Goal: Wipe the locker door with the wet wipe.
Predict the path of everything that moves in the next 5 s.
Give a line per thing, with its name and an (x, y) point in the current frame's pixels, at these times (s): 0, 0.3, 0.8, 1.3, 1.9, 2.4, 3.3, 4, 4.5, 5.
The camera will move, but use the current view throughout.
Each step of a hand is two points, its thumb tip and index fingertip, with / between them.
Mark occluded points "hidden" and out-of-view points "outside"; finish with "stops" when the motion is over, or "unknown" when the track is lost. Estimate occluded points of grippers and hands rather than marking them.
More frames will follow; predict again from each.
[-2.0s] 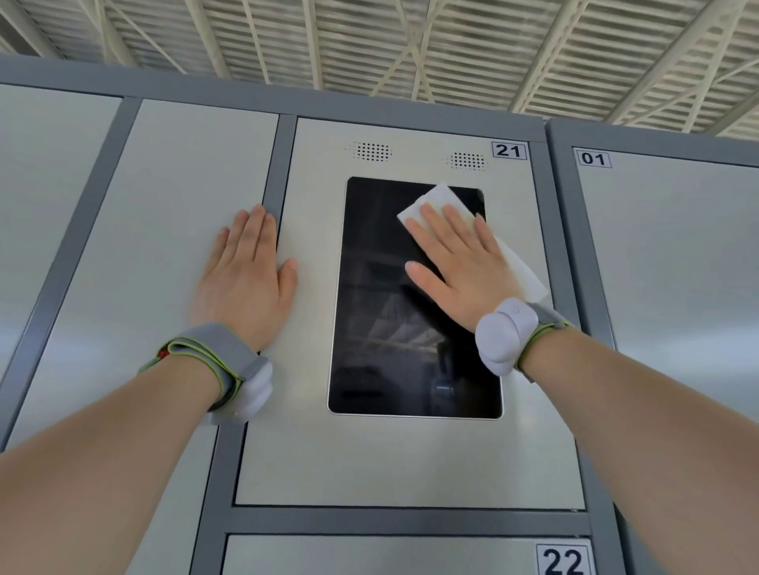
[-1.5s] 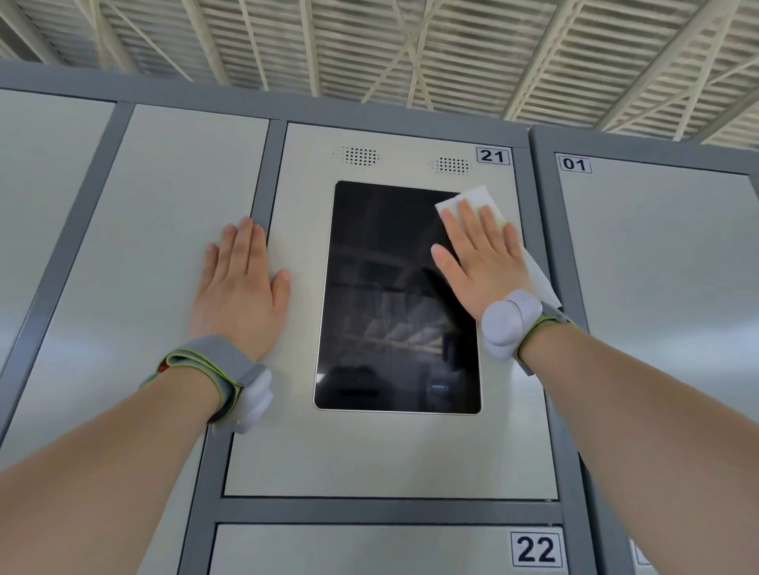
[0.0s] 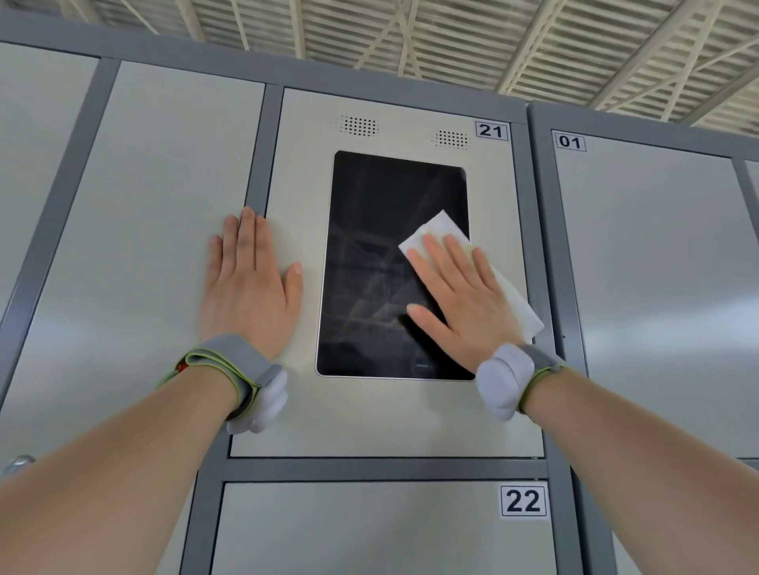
white wet wipe: (470, 285) (474, 255) (458, 266) (421, 286) (393, 292) (369, 298) (346, 263) (324, 290) (306, 317) (313, 304)
left hand: (290, 263)/(251, 216) (288, 263)/(249, 215) (285, 265)/(249, 214) (276, 265)/(250, 215) (211, 285)/(182, 234) (209, 287)/(183, 233) (192, 288)/(185, 234) (196, 288)/(185, 233) (196, 294)/(188, 237) (195, 300)/(187, 245)
right hand: (409, 299)/(412, 249) (417, 254)/(425, 204) (399, 277)/(403, 225) (361, 308)/(364, 252) (334, 315)/(339, 253) (301, 323)/(311, 264) (281, 268)/(297, 214) (256, 310)/(273, 250) (239, 351)/(254, 284) (240, 334)/(262, 266)

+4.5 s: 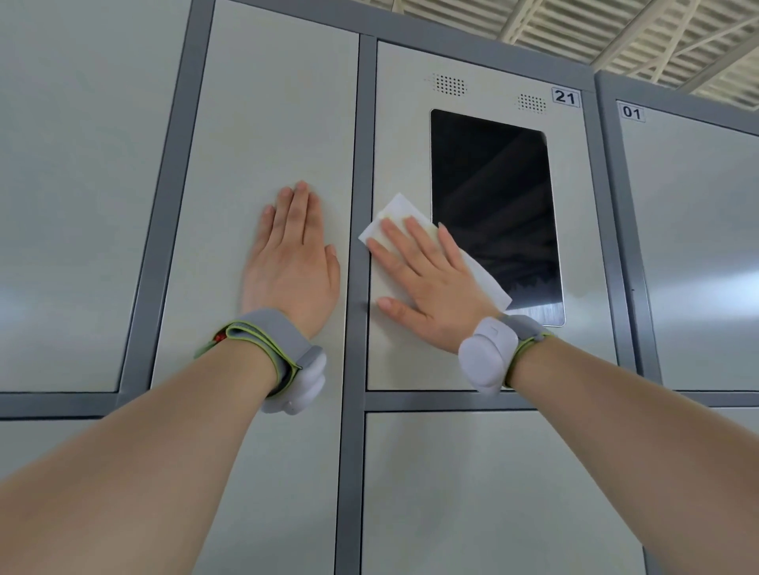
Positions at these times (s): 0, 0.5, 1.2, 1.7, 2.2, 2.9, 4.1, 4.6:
white wet wipe: (434, 264) (436, 253) (450, 270) (460, 259) (481, 313) (509, 310) (556, 314) (563, 306)
left hand: (324, 242)/(306, 188) (321, 248)/(306, 195) (322, 251)/(303, 200) (322, 250)/(301, 200) (319, 254)/(301, 200) (350, 276)/(310, 232) (359, 289)/(318, 240) (360, 290)/(320, 241)
right hand: (378, 294)/(372, 235) (376, 279)/(375, 219) (392, 295)/(386, 241) (408, 285)/(396, 236) (437, 359)/(413, 302) (466, 350)/(443, 297) (506, 338)/(490, 288) (510, 322)/(503, 272)

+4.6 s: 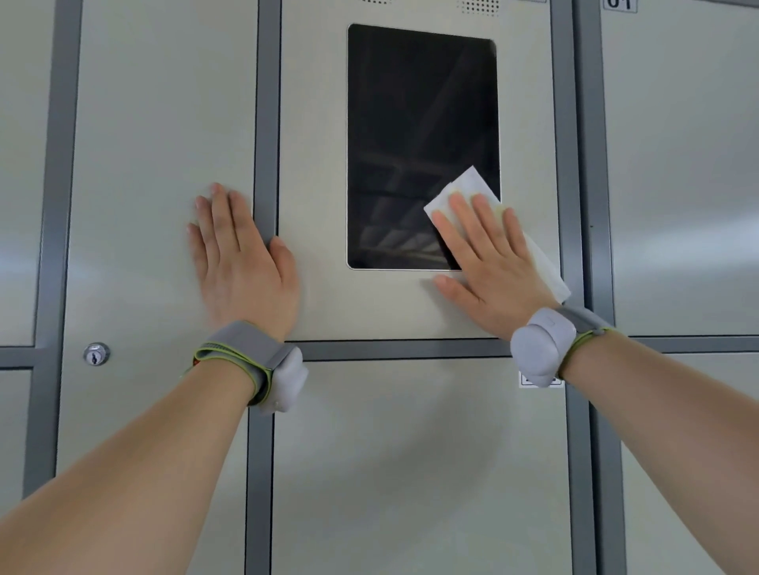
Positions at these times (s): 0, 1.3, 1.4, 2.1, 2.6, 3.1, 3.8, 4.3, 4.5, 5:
white wet wipe: (496, 248) (550, 273) (549, 288) (553, 308) (536, 315) (521, 316) (486, 329) (456, 305) (443, 322) (411, 298)
left hand: (267, 240)/(225, 190) (279, 244)/(237, 196) (281, 244)/(235, 197) (283, 243)/(238, 194) (280, 244)/(240, 196) (276, 248)/(240, 197) (262, 261)/(246, 213) (257, 264)/(228, 209) (256, 264)/(220, 210) (258, 265)/(209, 210)
right hand: (433, 268)/(438, 213) (485, 277)/(504, 221) (484, 293)/(502, 238) (490, 308)/(514, 248) (469, 310)/(501, 253) (453, 305)/(492, 250) (416, 327)/(449, 270) (387, 305)/(411, 248) (373, 330)/(392, 277) (341, 312)/(358, 259)

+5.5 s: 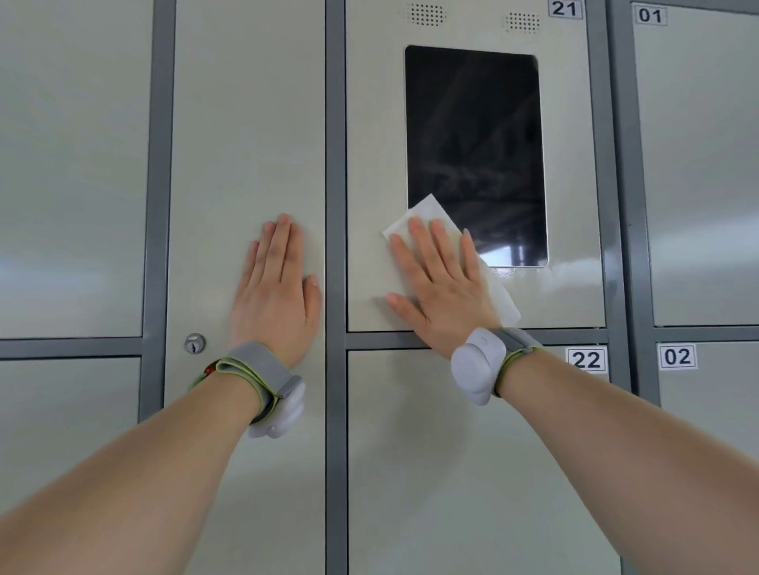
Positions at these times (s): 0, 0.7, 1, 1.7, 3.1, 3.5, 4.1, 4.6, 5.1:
white wet wipe: (449, 272) (417, 237) (410, 257) (401, 233) (409, 319) (412, 354) (430, 354) (417, 361) (462, 374)
left hand: (303, 270)/(286, 223) (290, 269)/(252, 216) (287, 268)/(252, 218) (281, 269)/(251, 221) (278, 298)/(250, 249) (279, 313)/(249, 265) (278, 324)/(248, 276) stops
right hand: (388, 285)/(398, 235) (353, 255)/(363, 202) (342, 279)/(350, 232) (330, 260)/(348, 198) (351, 362)/(350, 301) (361, 390)/(345, 338) (385, 386)/(366, 339) (364, 387)/(360, 336) (402, 362)/(442, 312)

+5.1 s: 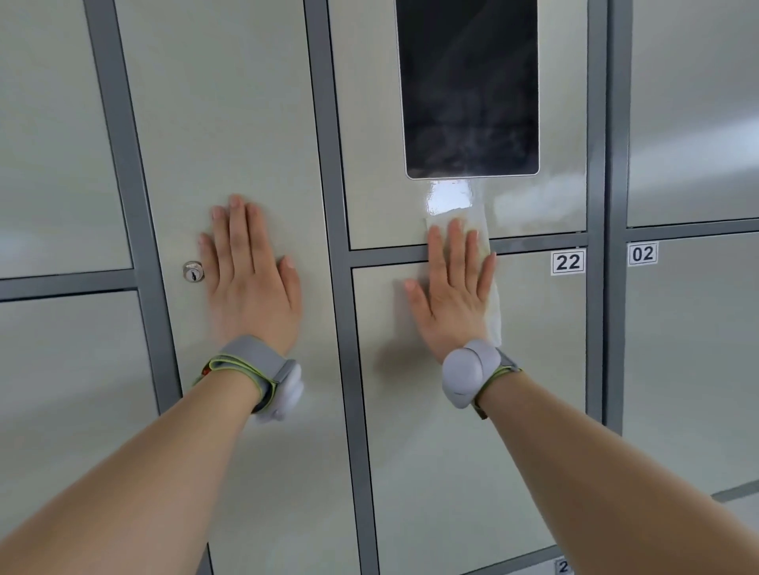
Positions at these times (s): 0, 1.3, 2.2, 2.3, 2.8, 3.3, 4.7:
white wet wipe: (463, 281) (439, 304) (427, 308) (427, 308) (402, 311) (423, 296) (507, 307)
left hand: (279, 252)/(241, 202) (279, 260)/(248, 208) (283, 259)/(248, 208) (282, 259)/(248, 208) (282, 259)/(248, 208) (285, 260)/(249, 207) (354, 272)/(316, 224)
right hand: (405, 275)/(440, 225) (381, 302)/(414, 256) (437, 308)/(414, 260) (423, 309)/(395, 272) (402, 322)/(385, 276) (415, 311)/(410, 260) (485, 315)/(492, 262)

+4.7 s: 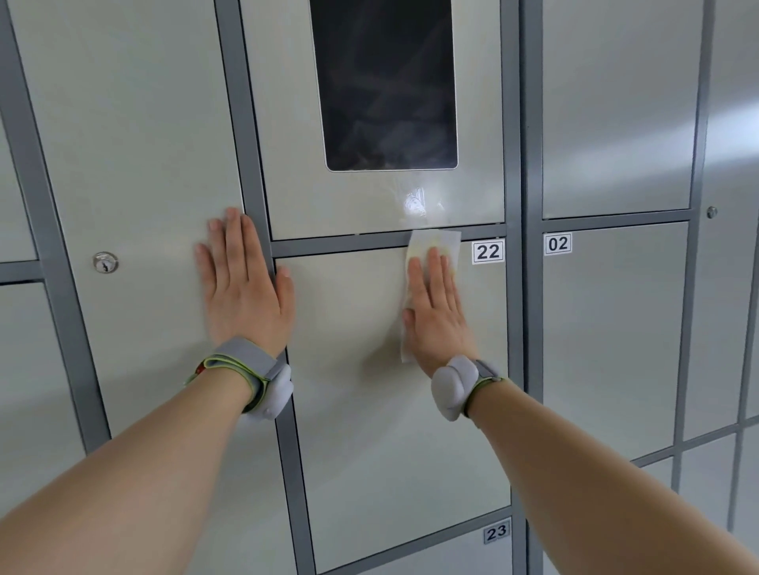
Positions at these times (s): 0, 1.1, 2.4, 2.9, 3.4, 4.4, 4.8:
white wet wipe: (431, 295) (461, 288) (499, 279) (501, 309) (495, 330) (457, 324) (442, 315)
right hand: (411, 303)/(416, 253) (442, 293)/(444, 251) (479, 278)/(485, 238) (478, 310)/(488, 269) (473, 332)/(486, 291) (436, 321)/(450, 284) (423, 312)/(440, 273)

